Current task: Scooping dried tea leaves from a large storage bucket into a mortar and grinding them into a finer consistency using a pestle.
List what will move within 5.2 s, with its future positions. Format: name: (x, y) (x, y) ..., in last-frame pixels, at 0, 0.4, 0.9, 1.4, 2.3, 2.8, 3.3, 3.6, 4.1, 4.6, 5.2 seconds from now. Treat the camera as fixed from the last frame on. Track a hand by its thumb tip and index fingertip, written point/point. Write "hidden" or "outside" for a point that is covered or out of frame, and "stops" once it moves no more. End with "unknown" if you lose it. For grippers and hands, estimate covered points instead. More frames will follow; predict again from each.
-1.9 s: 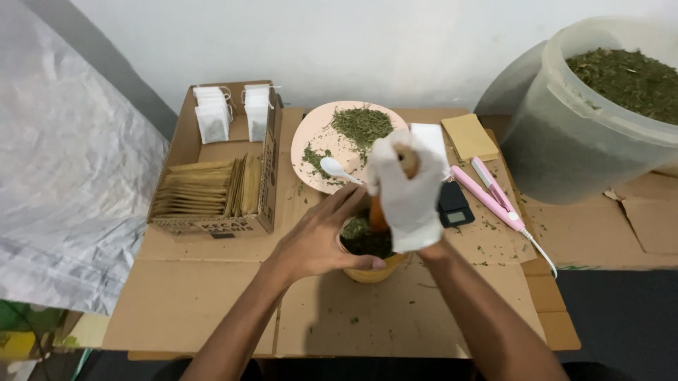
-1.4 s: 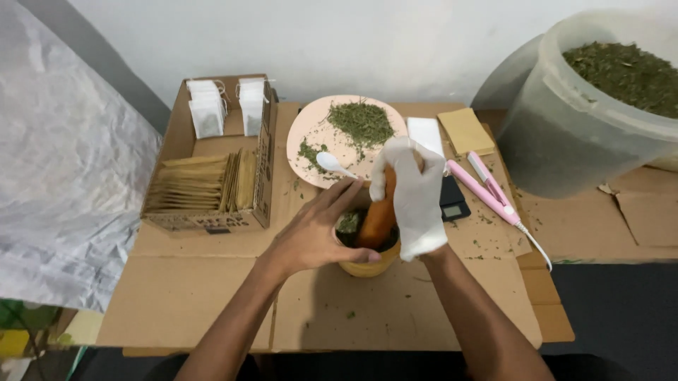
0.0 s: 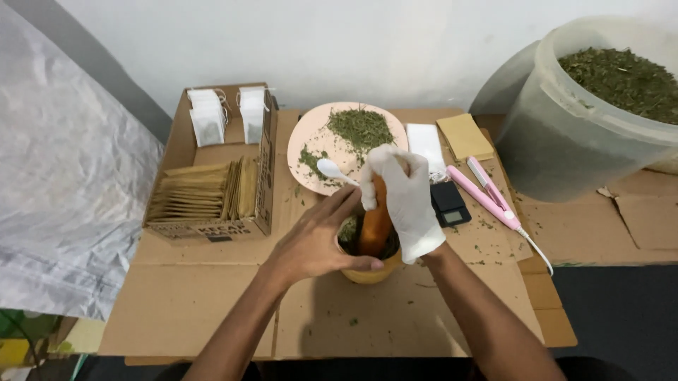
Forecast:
wooden pestle: (379, 210) (371, 200) (370, 200) (379, 198) (386, 199) (387, 206) (378, 205) (389, 205) (370, 205) (403, 214) (382, 217)
right hand: (365, 152)/(367, 187) (379, 138)/(366, 168) (364, 148)/(357, 182) (383, 137)/(377, 170) (412, 133)/(394, 164) (394, 145)/(383, 182) (352, 142)/(352, 169) (409, 148)/(392, 174) (360, 142)/(355, 172) (398, 143)/(392, 181) (346, 185)/(347, 197)

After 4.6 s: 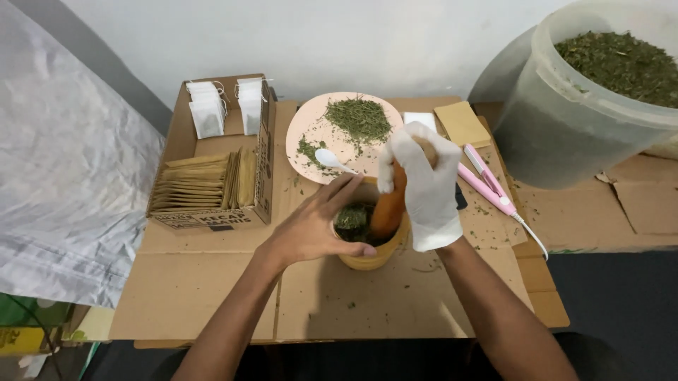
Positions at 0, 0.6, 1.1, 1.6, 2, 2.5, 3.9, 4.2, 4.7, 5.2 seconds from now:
wooden pestle: (395, 197) (377, 201) (363, 192) (386, 198) (361, 192) (379, 199) (375, 194) (374, 182) (377, 198) (375, 191)
right hand: (390, 128)/(385, 166) (341, 170)/(342, 183) (369, 131)/(359, 159) (388, 137)/(376, 166) (347, 140)/(346, 165) (370, 151)/(368, 178) (355, 132)/(352, 162) (345, 133)/(352, 156) (370, 142)/(365, 174) (386, 127)/(370, 163)

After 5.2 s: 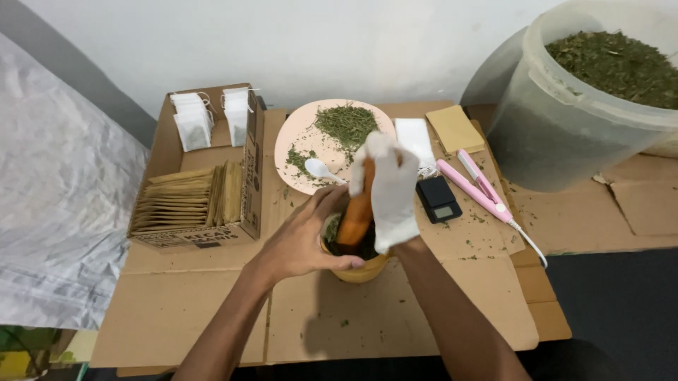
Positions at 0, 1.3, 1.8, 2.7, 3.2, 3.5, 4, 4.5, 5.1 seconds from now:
wooden pestle: (362, 204) (357, 201) (365, 198) (366, 202) (387, 212) (379, 217) (369, 198) (379, 204) (372, 210)
left hand: (363, 273)/(348, 193) (365, 273)/(347, 194) (370, 273)/(352, 189) (365, 274)/(350, 193) (377, 287)/(356, 186) (374, 288)/(350, 179) (367, 288)/(348, 181) stops
right hand: (371, 137)/(356, 175) (341, 135)/(337, 166) (383, 133)/(367, 157) (360, 139)/(358, 183) (385, 173)/(379, 186) (408, 162)/(391, 184) (404, 129)/(385, 156) (370, 135)/(364, 176) (354, 175)/(351, 193)

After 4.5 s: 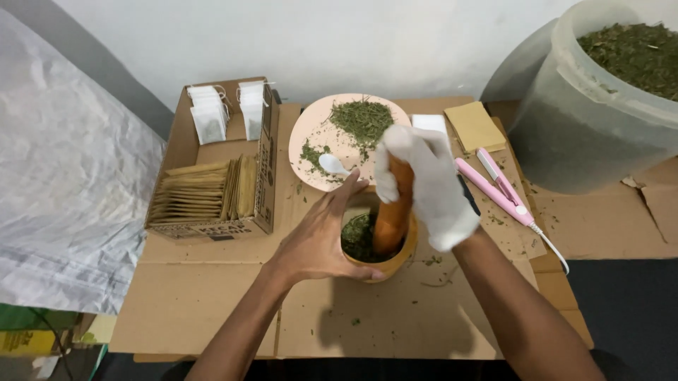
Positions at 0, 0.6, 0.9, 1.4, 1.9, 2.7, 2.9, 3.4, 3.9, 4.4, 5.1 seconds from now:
wooden pestle: (395, 203) (388, 209) (379, 196) (378, 199) (381, 210) (362, 198) (386, 210) (385, 213) (377, 191) (393, 199) (397, 202)
left hand: (382, 287)/(356, 172) (378, 287)/(358, 177) (380, 285)/(358, 174) (384, 288)/(358, 177) (383, 287)/(356, 176) (386, 285)/(368, 185) (385, 288)/(364, 187) (384, 285)/(361, 177) stops
right hand: (387, 132)/(380, 174) (370, 173)/(367, 191) (401, 131)/(386, 171) (359, 146)/(361, 181) (370, 151)/(365, 182) (324, 169)/(327, 179) (367, 169)/(364, 179) (384, 152)/(377, 191) (387, 118)/(377, 154) (386, 139)/(385, 170) (387, 146)/(380, 175)

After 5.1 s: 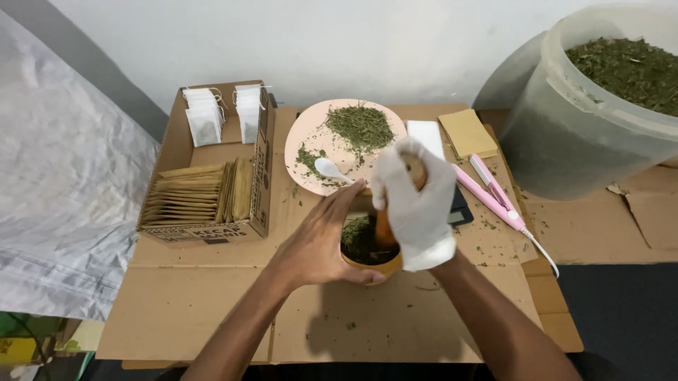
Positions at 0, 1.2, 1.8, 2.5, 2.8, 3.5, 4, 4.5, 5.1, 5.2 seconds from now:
wooden pestle: (394, 205) (373, 209) (372, 208) (374, 194) (377, 206) (376, 203) (398, 205) (393, 213) (386, 206) (383, 207)
right hand: (384, 150)/(378, 178) (375, 148)/(365, 182) (389, 153)/(375, 167) (390, 122)/(379, 161) (387, 129)/(373, 156) (385, 134)/(373, 176) (392, 147)/(388, 178) (407, 137)/(393, 176) (406, 153)/(393, 177) (413, 151)/(397, 174)

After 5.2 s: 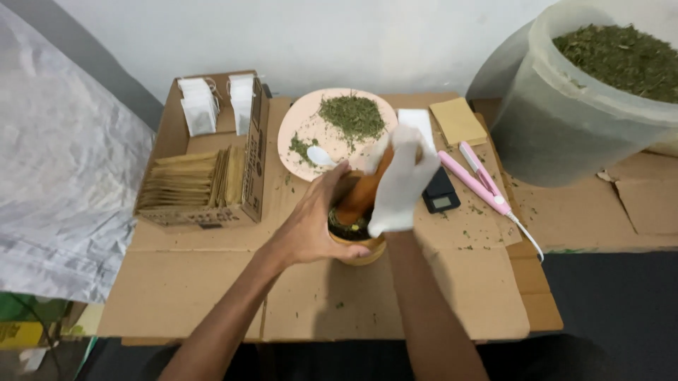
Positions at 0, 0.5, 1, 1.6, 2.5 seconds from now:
right hand: (397, 134)/(382, 156) (327, 143)/(344, 157) (359, 111)/(352, 139) (405, 116)/(382, 145) (353, 127)/(350, 159)

